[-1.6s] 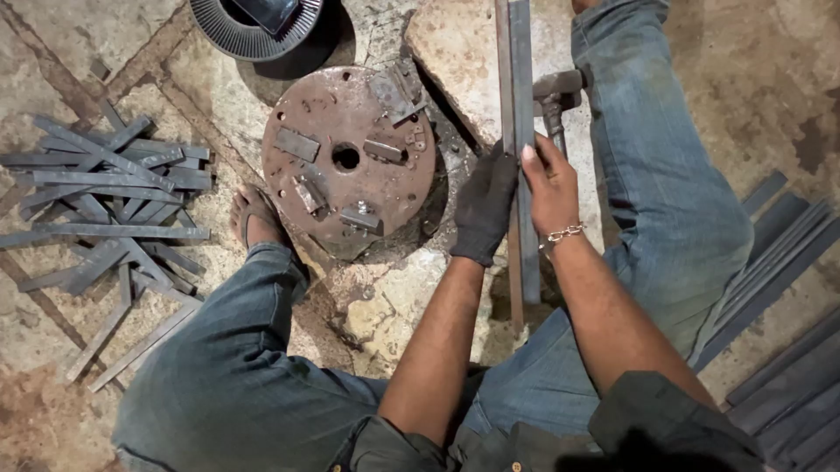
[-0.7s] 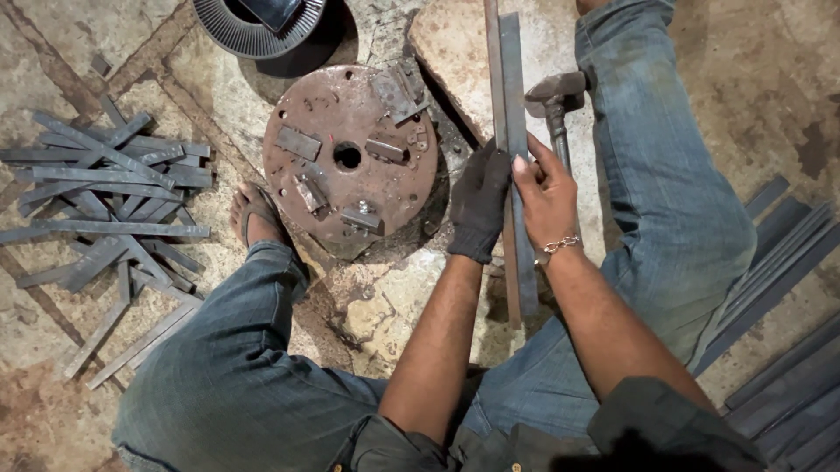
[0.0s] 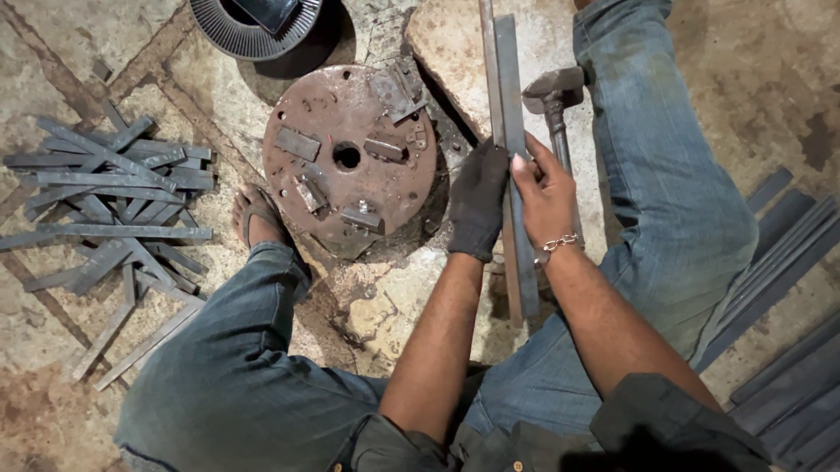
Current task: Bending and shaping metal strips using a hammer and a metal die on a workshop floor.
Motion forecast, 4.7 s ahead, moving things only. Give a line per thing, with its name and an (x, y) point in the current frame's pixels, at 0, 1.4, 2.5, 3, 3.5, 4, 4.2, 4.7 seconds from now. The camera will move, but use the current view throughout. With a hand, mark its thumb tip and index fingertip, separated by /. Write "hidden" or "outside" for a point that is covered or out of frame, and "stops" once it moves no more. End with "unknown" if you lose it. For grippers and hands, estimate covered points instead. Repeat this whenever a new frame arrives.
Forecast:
flat gray metal strip: (517, 165) (516, 163) (476, 152) (445, 181) (426, 175) (414, 166) (416, 166) (421, 172)
long rusty metal bar: (501, 160) (492, 161) (453, 229) (431, 303) (383, 280) stops
metal-handled hammer: (556, 121) (556, 121) (556, 121) (556, 121) (556, 121) (548, 158) (455, 199) (386, 259)
left hand: (497, 152)/(494, 140) (496, 152)/(491, 140) (477, 238)/(469, 236) (467, 252)/(462, 265) (394, 245)/(385, 247) (388, 239)/(383, 238) (385, 239)/(383, 240) (387, 247)/(386, 242)
right hand: (514, 161)/(522, 135) (513, 161)/(521, 135) (484, 181)/(490, 165) (435, 204)/(419, 200) (439, 180)/(430, 162) (561, 177)/(575, 174) (489, 218)/(506, 212) (444, 276)/(464, 265)

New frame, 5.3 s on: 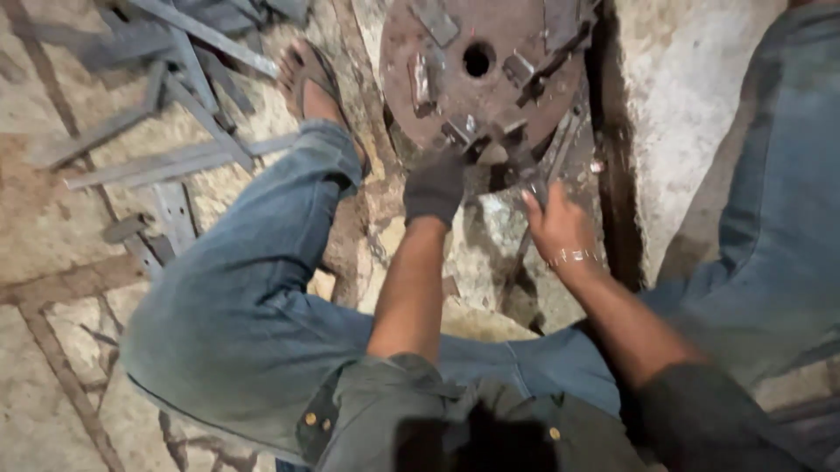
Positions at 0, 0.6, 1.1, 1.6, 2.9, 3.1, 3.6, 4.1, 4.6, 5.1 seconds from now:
flat gray metal strip: (532, 89) (536, 83) (528, 87) (545, 94) (536, 80) (528, 83) (526, 87) (510, 91) (578, 106) (789, 153)
metal-handled hammer: (521, 168) (536, 164) (529, 165) (527, 184) (519, 172) (543, 172) (516, 173) (587, 130) (664, 145) (691, 132)
left hand: (456, 157)/(457, 152) (457, 161)/(453, 163) (463, 149)/(459, 150) (466, 164)/(459, 164) (458, 159)/(458, 151) (459, 155)/(456, 154) (448, 168)/(444, 173) (451, 170)/(436, 166) (572, 163)/(587, 176) (756, 209)/(749, 253)
right hand: (527, 197)/(552, 198) (534, 200)/(556, 200) (527, 198)/(550, 202) (523, 206)/(550, 205) (523, 203)/(545, 206) (537, 206)/(557, 206) (518, 203)/(540, 195) (574, 169)/(599, 178) (599, 155)/(644, 134) (730, 142)/(748, 141)

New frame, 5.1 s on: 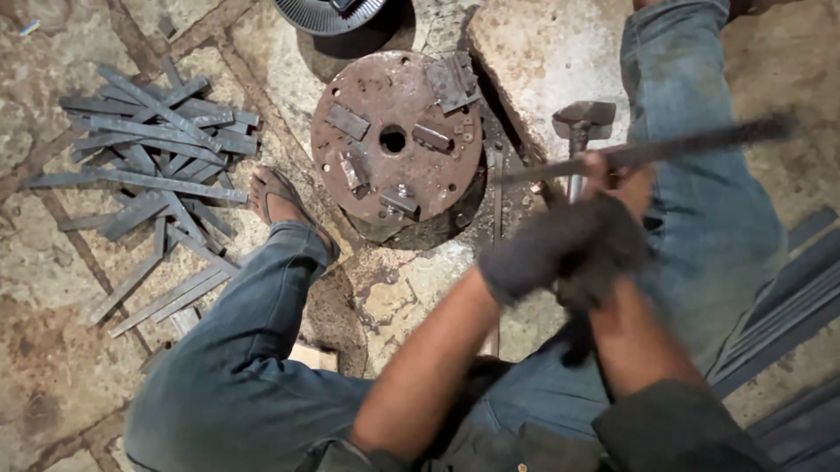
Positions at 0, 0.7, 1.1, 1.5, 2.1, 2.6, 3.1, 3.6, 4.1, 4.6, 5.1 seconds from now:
flat gray metal strip: (637, 152) (547, 204) (543, 196) (537, 206) (538, 197) (539, 187) (542, 187) (544, 184) (554, 186) (531, 187) (535, 184)
long rusty metal bar: (497, 243) (499, 243) (511, 222) (513, 180) (523, 182) (524, 192) (526, 192) (524, 191) stops
left hand: (606, 207)/(627, 242) (506, 239)/(494, 238) (518, 209)/(504, 198) (509, 156)/(509, 143) (514, 154)/(520, 152) (518, 158)/(520, 147) (522, 162)/(520, 146) (520, 160)/(520, 146) (505, 156)/(507, 144) (509, 157)/(508, 145) (512, 157)/(516, 145)
right hand: (602, 152)/(621, 145) (544, 192)/(548, 164) (545, 188)/(548, 164) (538, 185)/(542, 166) (538, 180)/(542, 157) (539, 179)/(540, 156) (541, 179)/(545, 154) (539, 181)/(544, 151) (551, 177)/(556, 151) (528, 181)/(537, 153) (531, 174)/(541, 147)

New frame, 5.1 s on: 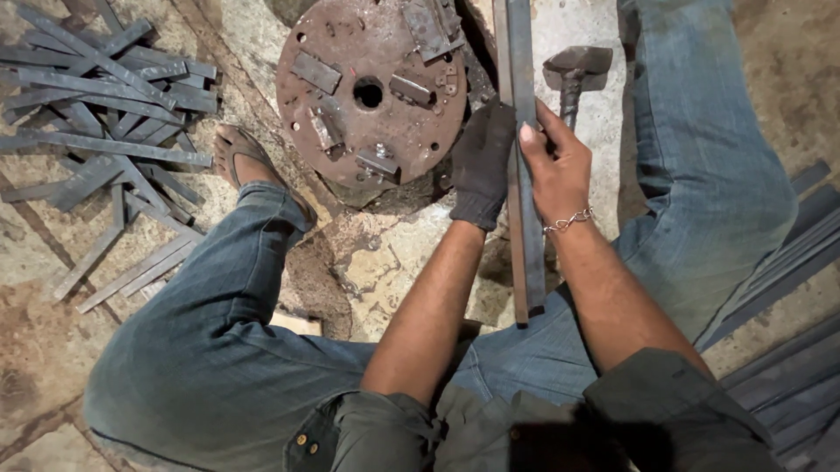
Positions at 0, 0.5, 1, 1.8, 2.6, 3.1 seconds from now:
long rusty metal bar: (509, 151) (502, 148) (508, 146) (519, 151) (483, 217) (495, 223)
left hand: (502, 110)/(506, 100) (496, 111)/(485, 95) (506, 116)/(499, 99) (515, 108)/(509, 94) (489, 210)/(479, 212) (487, 179)/(518, 211)
right hand: (523, 129)/(533, 101) (532, 138)/(535, 115) (520, 145)/(524, 118) (525, 125)/(531, 101) (521, 126)/(524, 120) (532, 118)/(536, 113)

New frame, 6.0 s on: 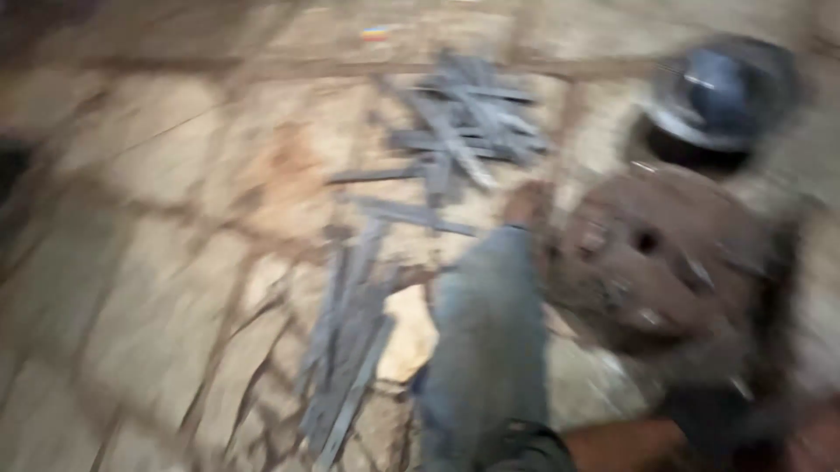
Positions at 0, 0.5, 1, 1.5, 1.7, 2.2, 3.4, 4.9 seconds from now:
flat gray metal strip: hidden (790, 330) (793, 330) (741, 347) (740, 354) (777, 320) (723, 384) (782, 331)
metal-handled hammer: outside outside (838, 380) outside outside outside (835, 346) outside
left hand: (694, 318)/(680, 320) (756, 349)/(745, 371) (756, 337)/(779, 390) (688, 391)/(680, 419) (684, 396)/(676, 426) (708, 369)/(698, 354) (678, 445)/(654, 441) (683, 363)/(671, 406)
right hand: (803, 352)/(815, 350) (771, 347)/(790, 344) (758, 398)/(813, 409) (815, 373)/(818, 374) (807, 354)/(810, 365) (822, 381)/(806, 393) (771, 360)/(778, 381) (804, 355)/(808, 360)

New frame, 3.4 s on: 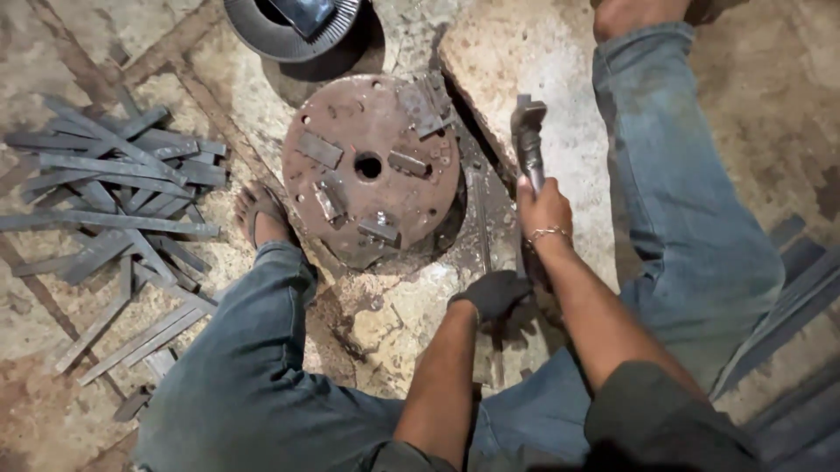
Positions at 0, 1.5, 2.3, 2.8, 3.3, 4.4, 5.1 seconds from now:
flat gray metal strip: (521, 216) (520, 150) (505, 147) (517, 163) (515, 189) (522, 145) (545, 134)
metal-handled hammer: (530, 149) (548, 163) (555, 140) (547, 130) (544, 132) (570, 143) (574, 135)
left hand: (528, 286)/(519, 293) (491, 225)/(510, 259) (500, 204)/(515, 228) (509, 226)/(522, 248) (518, 256)/(525, 251) (509, 213)/(509, 225) (538, 148)/(576, 183)
right hand: (526, 179)/(543, 186) (526, 168)/(533, 167) (549, 187)/(565, 187) (544, 169)/(558, 181) (545, 168)/(558, 181) (562, 181)/(583, 183) (535, 153)/(545, 113)

